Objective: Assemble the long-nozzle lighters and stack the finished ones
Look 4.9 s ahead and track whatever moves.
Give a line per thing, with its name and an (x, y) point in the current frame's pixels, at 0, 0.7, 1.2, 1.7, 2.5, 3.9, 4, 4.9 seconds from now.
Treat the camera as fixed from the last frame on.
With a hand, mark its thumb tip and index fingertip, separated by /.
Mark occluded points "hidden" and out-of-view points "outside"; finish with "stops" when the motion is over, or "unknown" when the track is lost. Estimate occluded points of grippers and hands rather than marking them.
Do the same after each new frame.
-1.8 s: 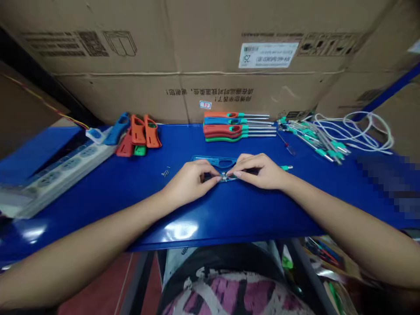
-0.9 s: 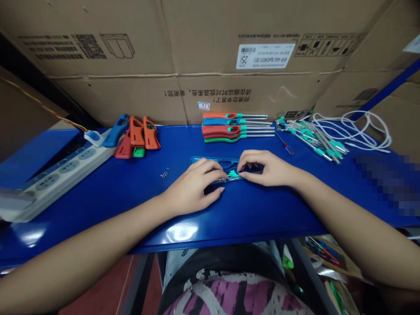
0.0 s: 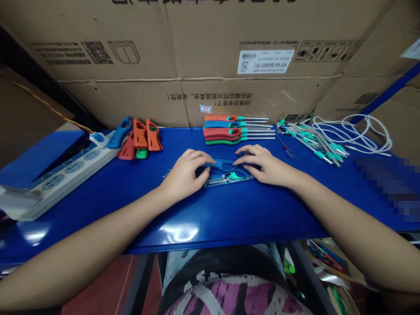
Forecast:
blue lighter body with long metal nozzle: (229, 179) (229, 179) (229, 179) (229, 182) (228, 175) (227, 174) (227, 174) (226, 168)
blue lighter cover half: (220, 164) (223, 161) (227, 173) (227, 178) (227, 173) (226, 172) (226, 172) (226, 166)
left hand: (211, 168)/(217, 166) (214, 167)/(217, 155) (222, 183)/(223, 170) (220, 188)/(223, 178) (220, 181)/(220, 174) (223, 182)/(223, 178) (223, 182)/(222, 179) (216, 176)/(219, 170)
right hand: (245, 167)/(234, 167) (242, 160)/(244, 161) (240, 180)/(233, 166) (238, 185)/(233, 174) (238, 178)/(231, 170) (240, 172)/(236, 170) (240, 170)/(237, 172) (238, 167)/(232, 159)

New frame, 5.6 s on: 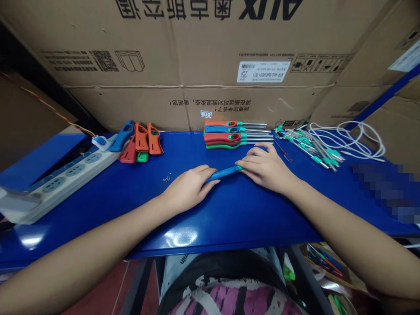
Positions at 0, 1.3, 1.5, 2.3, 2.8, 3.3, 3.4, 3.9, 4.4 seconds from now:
blue lighter body with long metal nozzle: (227, 172) (225, 177) (228, 178) (226, 182) (237, 184) (225, 187) (226, 187) (236, 182) (236, 183)
blue lighter cover half: (226, 171) (224, 176) (227, 177) (225, 180) (237, 182) (225, 186) (225, 186) (236, 181) (235, 181)
small screwdriver with red and purple handle: (284, 152) (284, 152) (284, 152) (265, 147) (250, 142) (190, 164) (189, 164) (235, 134) (248, 155)
tiny metal screw: hidden hidden hidden hidden hidden hidden (163, 177) (208, 153) (224, 180)
left hand: (218, 181)/(220, 176) (221, 187)/(222, 177) (223, 186)/(225, 177) (214, 188)/(210, 177) (219, 195)/(223, 183) (217, 195)/(219, 187) (219, 196)/(219, 188) (225, 193)/(227, 179) (228, 195)/(228, 178)
right hand: (242, 168)/(235, 166) (237, 177)/(237, 175) (241, 178)/(239, 175) (270, 154)/(275, 146) (246, 143)/(240, 145) (189, 160)/(190, 164) (189, 160)/(190, 163) (243, 113)/(241, 127) (254, 132)/(251, 146)

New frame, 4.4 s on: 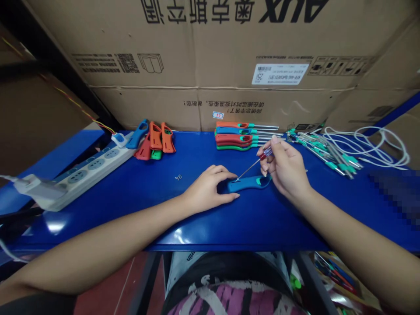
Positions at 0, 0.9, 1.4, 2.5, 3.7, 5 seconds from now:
blue lighter body with long metal nozzle: (247, 184) (249, 183) (246, 183) (240, 187) (238, 188) (242, 187)
blue lighter cover half: (247, 182) (248, 182) (246, 182) (240, 186) (237, 187) (242, 186)
small screwdriver with red and purple handle: (262, 157) (260, 158) (262, 168) (251, 166) (241, 169) (243, 172)
tiny metal screw: (236, 180) (237, 180) (241, 187) (245, 184) hidden hidden
left hand: (239, 196)/(239, 179) (238, 184)/(237, 184) (242, 192)/(241, 191) (237, 194)/(239, 183) (237, 195)/(238, 188) (237, 195)/(238, 186)
right hand: (271, 134)/(266, 148) (273, 137)/(263, 151) (261, 158)/(262, 146) (245, 170)/(244, 149) (232, 169)/(228, 154) (242, 167)/(230, 158)

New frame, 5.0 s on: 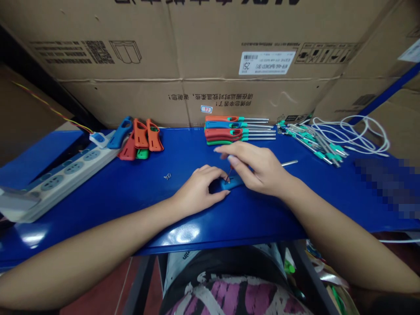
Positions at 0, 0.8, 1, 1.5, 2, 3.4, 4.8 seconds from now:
small screwdriver with red and purple handle: (231, 167) (231, 165) (228, 159) (234, 164) (235, 161) (228, 166) (227, 162)

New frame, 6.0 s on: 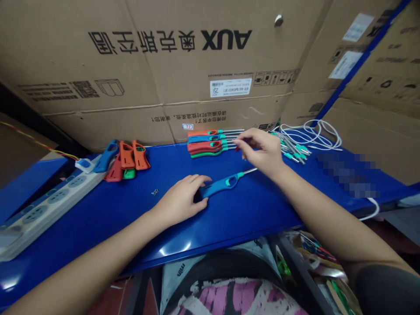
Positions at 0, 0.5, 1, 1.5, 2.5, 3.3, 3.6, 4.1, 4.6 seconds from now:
blue lighter body with long metal nozzle: (220, 186) (218, 184) (203, 138) (206, 130) (205, 130) stops
blue lighter cover half: (219, 184) (217, 182) (203, 137) (206, 128) (205, 129) stops
small screwdriver with red and purple handle: (239, 148) (274, 145) (278, 144) (276, 145) (272, 149) (267, 152) stops
left hand: (206, 198)/(212, 182) (207, 191)/(211, 185) (197, 142)/(200, 137) (199, 131)/(199, 129) (198, 131)/(198, 128) (196, 132)/(197, 128) (192, 133)/(191, 130) unknown
right hand: (235, 142)/(237, 144) (270, 142)/(265, 141) (274, 144)/(270, 145) (273, 144)/(270, 144) (271, 151)/(268, 150) (267, 158)/(263, 155) (265, 158)/(262, 154) (269, 149)/(264, 148) (261, 152)/(255, 151)

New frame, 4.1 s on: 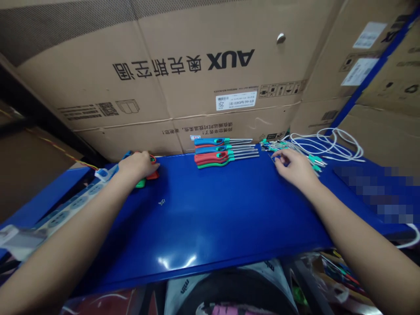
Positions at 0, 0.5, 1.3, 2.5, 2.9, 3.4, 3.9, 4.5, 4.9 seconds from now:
orange lighter shell half: hidden hidden (224, 197) (224, 195) (230, 204) (232, 206) (228, 204) (225, 203) (224, 203)
right hand: (277, 160)/(272, 159) (269, 164)/(262, 162) (245, 196)/(239, 181) (239, 194)/(243, 192) (240, 192)/(245, 195) (282, 160)/(280, 155) (290, 158)/(290, 155) (293, 159)/(301, 155) (297, 165)/(301, 162)

